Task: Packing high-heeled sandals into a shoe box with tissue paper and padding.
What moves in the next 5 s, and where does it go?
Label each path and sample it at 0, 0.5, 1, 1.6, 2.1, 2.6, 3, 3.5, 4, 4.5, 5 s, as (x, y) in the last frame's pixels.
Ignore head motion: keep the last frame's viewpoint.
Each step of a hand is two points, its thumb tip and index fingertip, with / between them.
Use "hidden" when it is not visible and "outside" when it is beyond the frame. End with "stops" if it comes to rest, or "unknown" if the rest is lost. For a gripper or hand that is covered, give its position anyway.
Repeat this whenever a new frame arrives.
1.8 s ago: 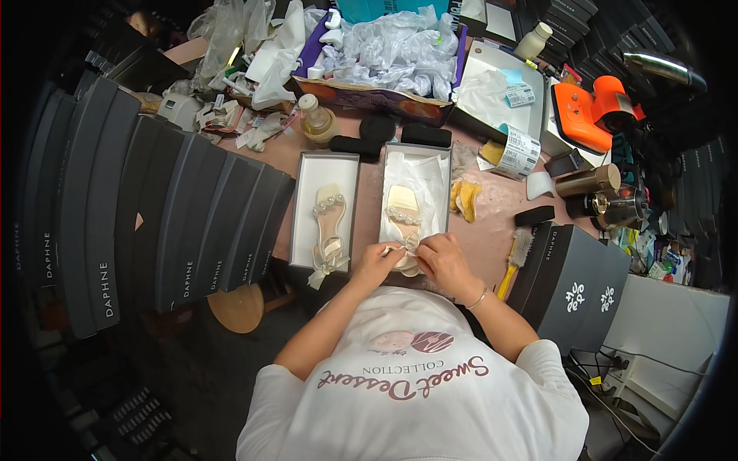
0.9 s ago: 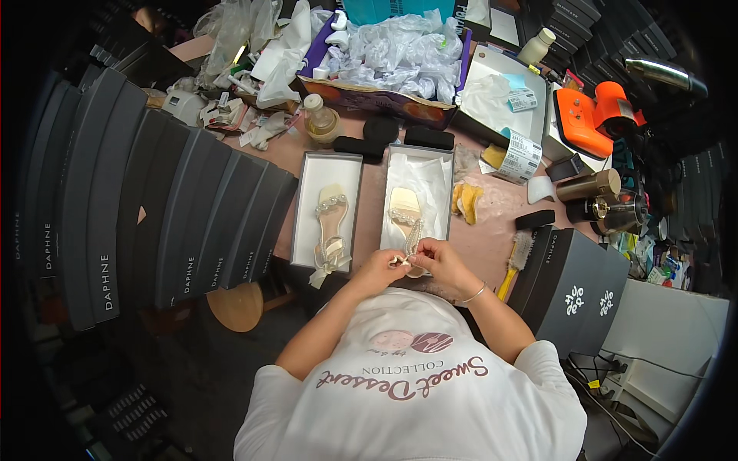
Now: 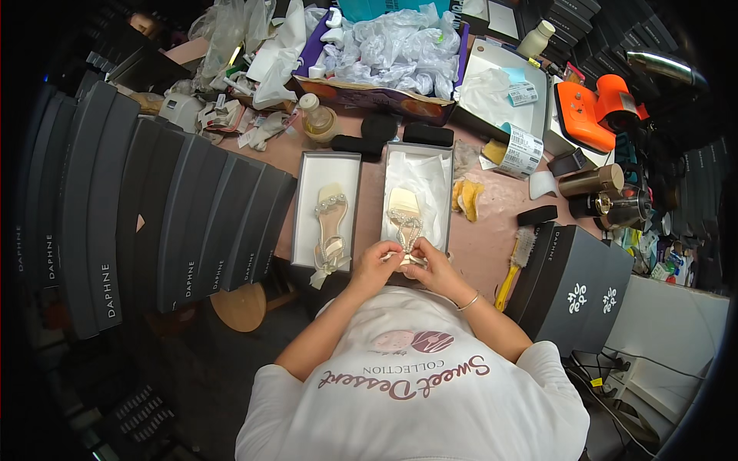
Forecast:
cream high-heeled sandal with ribbon: (405, 227) (406, 227) (405, 228) (409, 229) (409, 235) (408, 244) (402, 250) (411, 248) (415, 235) (413, 233) (409, 233)
left hand: (402, 255)/(402, 252) (398, 251)/(396, 245) (390, 253)/(388, 249) (393, 268)/(391, 270) (373, 293)/(376, 293) (366, 331)/(369, 331) (380, 351)/(384, 352) (384, 312)/(379, 295) (402, 271)/(399, 270) (401, 278)/(396, 274) (406, 214)/(410, 208)
right hand: (405, 263)/(411, 253) (405, 265)/(407, 259) (416, 258)/(415, 255) (424, 257)/(421, 254) (423, 290)/(420, 287) (418, 328)/(415, 326) (386, 348)/(385, 346) (423, 330)/(426, 324) (409, 277)/(414, 270) (430, 269)/(433, 269) (417, 218)/(417, 211)

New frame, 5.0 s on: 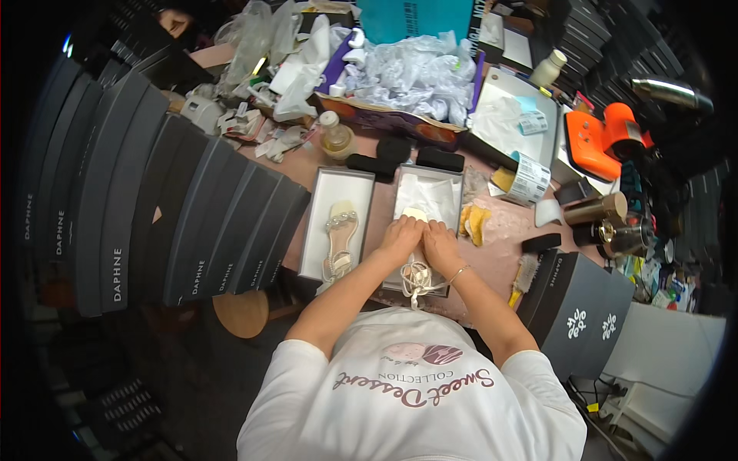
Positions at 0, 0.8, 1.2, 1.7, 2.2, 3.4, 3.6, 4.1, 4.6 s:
left hand: (413, 235)/(418, 229) (410, 235)/(416, 224) (410, 286)/(408, 278) (419, 303)/(414, 298) (403, 317)/(404, 318) (404, 326)/(406, 317) (410, 335)/(407, 317) (414, 305)/(410, 301) (418, 310)/(420, 308)
right hand: (424, 240)/(425, 233) (426, 242)/(423, 227) (446, 261)/(444, 250) (436, 311)/(438, 310) (430, 316)/(429, 320) (424, 321)/(422, 323) (420, 322)/(419, 324) (423, 322)/(423, 323) (424, 316)/(417, 317)

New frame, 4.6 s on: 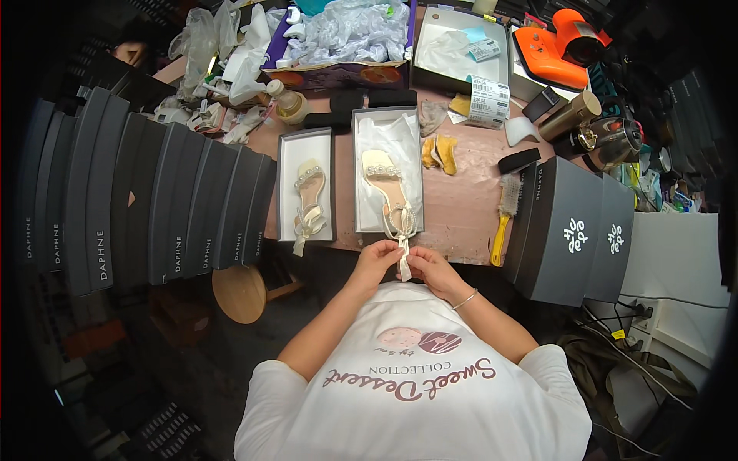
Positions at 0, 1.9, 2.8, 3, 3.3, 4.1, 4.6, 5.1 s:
left hand: (399, 249)/(402, 248) (389, 243)/(391, 244) (393, 240)/(396, 242) (397, 239)/(399, 242) (389, 232)/(391, 238) (386, 234)/(386, 228) (385, 231)/(387, 225) (396, 248)/(397, 246)
right hand: (407, 255)/(401, 258) (397, 247)/(399, 243) (438, 238)/(437, 220) (414, 247)/(410, 228) (458, 258)/(461, 241) (434, 237)/(437, 233) (421, 222)/(419, 216) (434, 239)/(430, 229)

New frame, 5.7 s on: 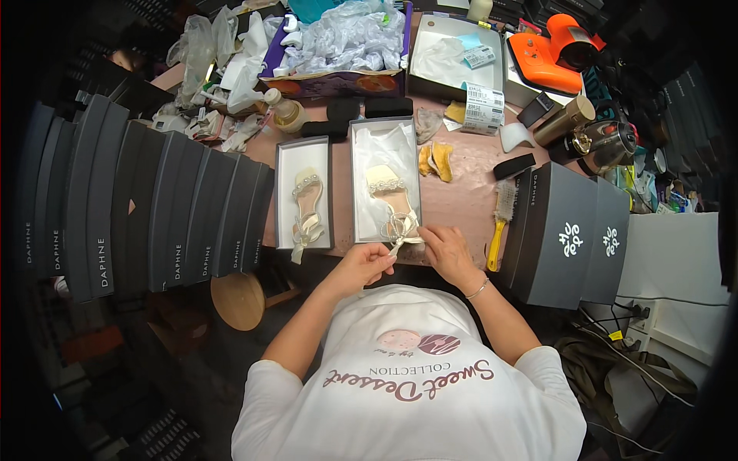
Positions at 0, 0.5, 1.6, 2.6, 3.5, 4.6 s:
left hand: (392, 258)/(390, 266) (371, 230)/(377, 235) (396, 222)/(402, 216) (397, 226)/(402, 216) (400, 232)/(403, 225) (396, 236)/(397, 220)
right hand: (426, 246)/(421, 230) (432, 243)/(425, 235) (420, 227)/(416, 221) (414, 237)/(416, 234) (409, 230)/(409, 231) (409, 236)/(406, 226)

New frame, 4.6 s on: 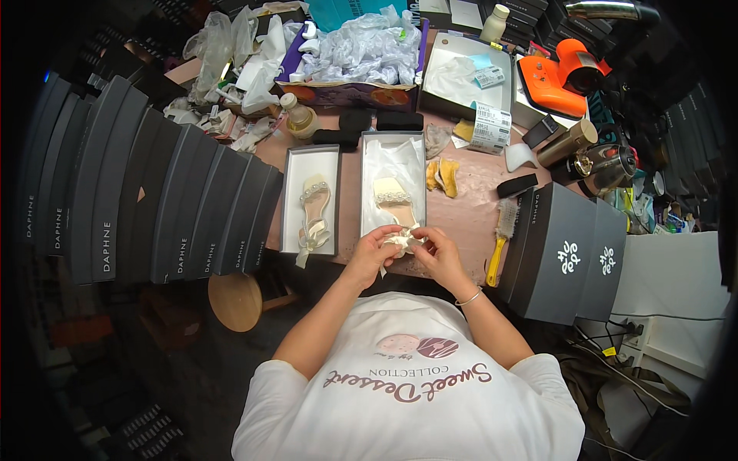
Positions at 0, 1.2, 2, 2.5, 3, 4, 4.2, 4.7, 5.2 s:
cream high-heeled sandal with ribbon: (395, 211) (395, 210) (395, 210) (396, 210) (397, 211) (400, 210) (397, 234) (390, 228) (375, 175)
left hand: (401, 246)/(402, 231) (400, 248)/(399, 236) (385, 244)/(396, 246) (393, 244)/(399, 249) (394, 253)/(397, 253) (363, 238)/(363, 210) (365, 249)/(378, 245) (361, 236)/(381, 235) (366, 189)/(376, 183)
right hand: (414, 247)/(411, 237) (408, 244)/(407, 248) (411, 246)/(410, 249) (417, 246)/(416, 244) (439, 243)/(437, 245) (410, 183)/(408, 194) (392, 174)/(383, 182) (382, 190)/(375, 193) (448, 181)/(435, 181)

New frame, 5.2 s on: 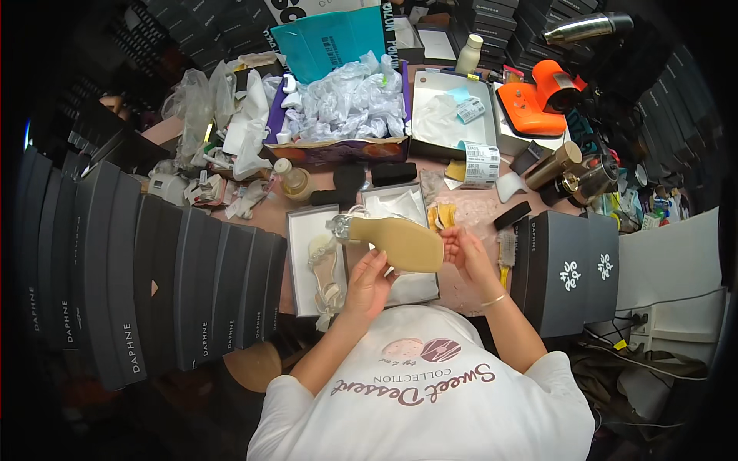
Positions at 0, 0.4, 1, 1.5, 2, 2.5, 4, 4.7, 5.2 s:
cream high-heeled sandal with ribbon: (387, 240) (385, 235) (301, 260) (337, 272) (327, 267) (358, 266) (370, 277) (375, 304) (368, 291)
white tissue paper sheet: (398, 212) (398, 212) (398, 212) (438, 229) (477, 211) (399, 243) (407, 234) stops
left hand: (381, 255)/(389, 248) (375, 247)/(382, 238) (341, 268)/(335, 247) (354, 278)/(352, 262) (347, 273)/(342, 258) (370, 280)/(369, 265) (365, 241)/(363, 225) (389, 272)/(395, 264) (376, 262)/(383, 256)
right hand: (454, 232)/(441, 232) (430, 258)/(417, 260) (401, 273)/(403, 246) (443, 231)/(441, 216) (470, 216)/(476, 199) (403, 267)/(397, 238) (381, 286)/(381, 268) (392, 191)/(388, 193) (391, 138)/(388, 136)

